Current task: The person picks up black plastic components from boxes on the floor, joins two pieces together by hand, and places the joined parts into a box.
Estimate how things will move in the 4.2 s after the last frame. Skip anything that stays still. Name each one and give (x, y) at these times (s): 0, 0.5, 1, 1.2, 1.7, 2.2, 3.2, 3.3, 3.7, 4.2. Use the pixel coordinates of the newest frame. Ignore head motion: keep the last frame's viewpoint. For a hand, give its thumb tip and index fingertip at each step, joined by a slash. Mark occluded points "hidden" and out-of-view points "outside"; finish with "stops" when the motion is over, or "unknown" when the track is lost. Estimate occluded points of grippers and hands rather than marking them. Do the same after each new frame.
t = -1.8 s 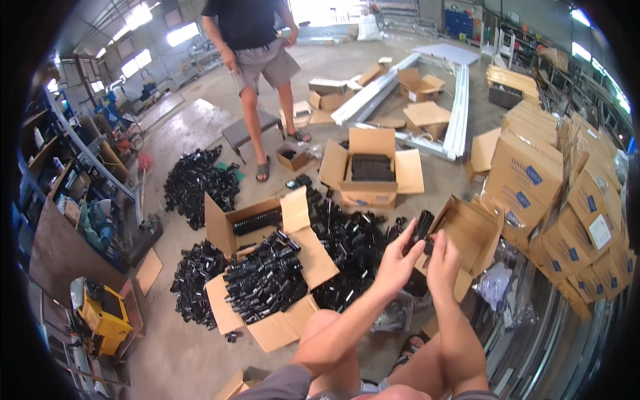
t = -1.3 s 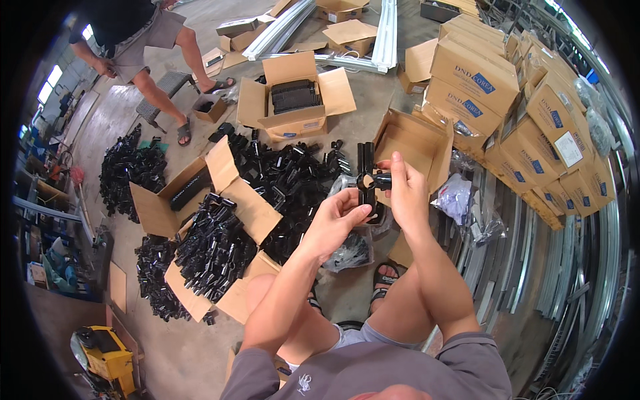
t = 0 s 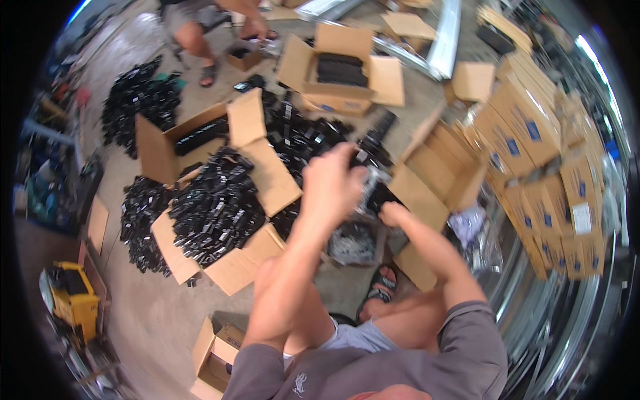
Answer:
black T-shaped pipe joint: (368, 147) (412, 171) (402, 159) (395, 164) (411, 193) (414, 207) (431, 173) (431, 175) (434, 183) (439, 178)
left hand: (370, 170)/(363, 145) (399, 191)/(395, 173) (391, 181)/(386, 153) (386, 182)/(377, 151) (401, 201)/(403, 173) (405, 205)/(405, 182) (422, 192)/(410, 183) (425, 194)/(413, 189) (425, 194)/(419, 196) (429, 194)/(424, 194)
right hand: (384, 212)/(389, 212) (381, 216)/(383, 215) (377, 205)/(375, 204) (404, 185)/(400, 181) (419, 190)/(420, 184) (419, 200)/(418, 194) (447, 181)/(435, 183) (449, 180)/(438, 182) (447, 187)/(456, 171) (460, 185)/(464, 183)

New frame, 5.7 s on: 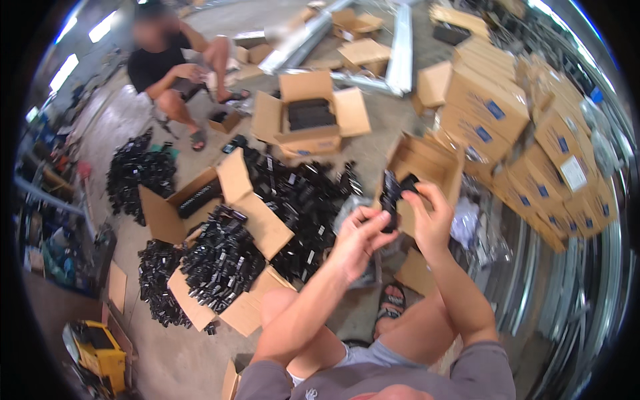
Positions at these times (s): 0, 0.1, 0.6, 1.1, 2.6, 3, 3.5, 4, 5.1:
black T-shaped pipe joint: (393, 197) (392, 194) (394, 194) (396, 194) (353, 179) (349, 176) (356, 175) (357, 170) (374, 185)
left hand: (383, 216)/(382, 215) (384, 217)/(382, 214) (384, 213)/(384, 213) (377, 214)/(381, 212) (355, 193)/(354, 193) (350, 190)/(350, 190) (357, 192)/(355, 192) (357, 192)/(353, 189) (384, 210)/(370, 202)
right hand: (408, 195)/(417, 190) (407, 196)/(415, 191) (414, 196)/(419, 192) (407, 207)/(415, 202) (360, 254)/(361, 243) (347, 247)/(351, 240) (348, 249)/(351, 244) (376, 197)/(371, 191) (389, 199)/(389, 192)

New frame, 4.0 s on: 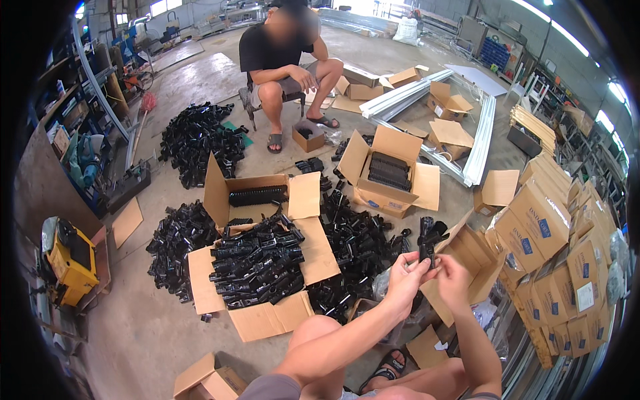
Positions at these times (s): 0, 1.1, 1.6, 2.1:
black T-shaped pipe joint: (429, 240) (441, 258) (441, 257) (446, 259)
small metal bolt: (437, 260) (447, 269) stops
left hand: (427, 259)/(422, 255) (441, 281)/(432, 271) stops
right hand: (433, 268)/(430, 261) (449, 273)/(450, 268) stops

